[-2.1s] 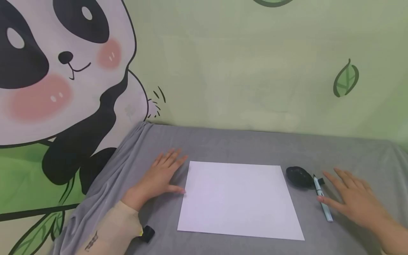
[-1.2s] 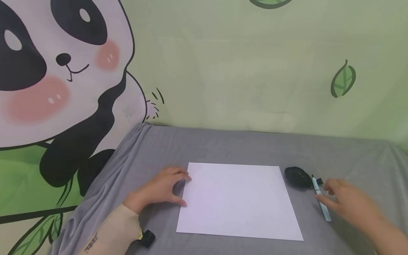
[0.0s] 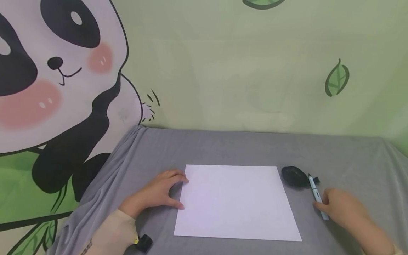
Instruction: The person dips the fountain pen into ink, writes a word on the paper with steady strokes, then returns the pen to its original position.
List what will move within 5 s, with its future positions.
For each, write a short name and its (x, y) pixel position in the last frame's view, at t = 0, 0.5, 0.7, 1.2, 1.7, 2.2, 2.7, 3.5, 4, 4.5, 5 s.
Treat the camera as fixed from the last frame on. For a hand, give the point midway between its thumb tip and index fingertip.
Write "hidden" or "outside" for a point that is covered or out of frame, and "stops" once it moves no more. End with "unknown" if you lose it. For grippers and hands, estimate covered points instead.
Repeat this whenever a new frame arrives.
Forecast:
light blue fountain pen: (318, 198) (321, 197) (326, 193) (333, 181) (342, 176) (343, 174) (341, 172) (340, 177) (340, 173) (336, 166) (327, 164)
right hand: (308, 199) (311, 199) (316, 197) (326, 186) (333, 175) (333, 171) (330, 169) (327, 167) (324, 165) (318, 162) (309, 159)

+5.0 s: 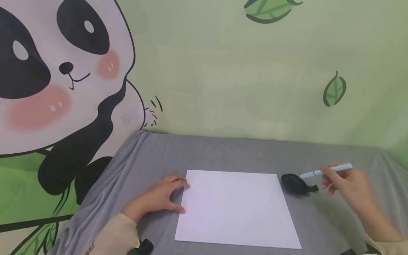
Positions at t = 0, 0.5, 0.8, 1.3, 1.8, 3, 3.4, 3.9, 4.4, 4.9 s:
light blue fountain pen: (326, 171) (321, 175) (320, 176) (315, 178) (312, 181) (312, 182) stops
right hand: (309, 166) (306, 167) (304, 167) (299, 171) (295, 174) (293, 177) stops

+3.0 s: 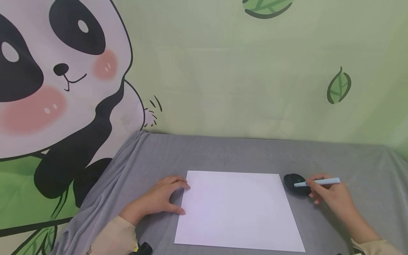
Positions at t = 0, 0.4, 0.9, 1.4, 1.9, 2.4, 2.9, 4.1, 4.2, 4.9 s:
light blue fountain pen: (316, 183) (317, 183) (317, 182) (319, 183) (319, 183) (320, 184) (320, 183) (327, 176) (324, 175) (310, 171)
right hand: (296, 178) (297, 177) (296, 176) (297, 178) (296, 177) (297, 177) (297, 177) (298, 171) (296, 169) (281, 166)

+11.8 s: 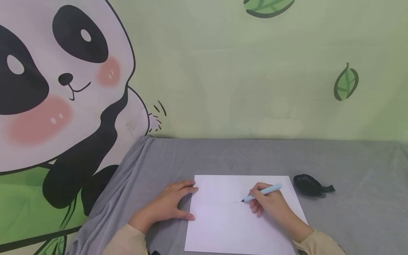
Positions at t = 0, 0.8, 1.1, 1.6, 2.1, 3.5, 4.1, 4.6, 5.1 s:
light blue fountain pen: (262, 193) (265, 192) (266, 192) (268, 190) (269, 190) (271, 185) (264, 187) (260, 189) (259, 190)
right hand: (244, 188) (247, 188) (248, 187) (250, 186) (252, 185) (251, 180) (244, 183) (241, 185) (240, 185)

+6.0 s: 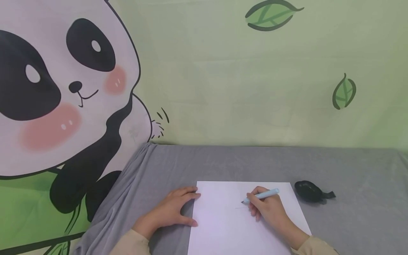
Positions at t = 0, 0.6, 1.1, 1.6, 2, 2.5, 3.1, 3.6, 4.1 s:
light blue fountain pen: (260, 196) (261, 197) (260, 198) (261, 199) (261, 200) (261, 201) (260, 204) (258, 205) (257, 207)
right hand: (243, 192) (242, 193) (243, 194) (244, 196) (244, 197) (243, 198) (242, 201) (241, 202) (240, 204)

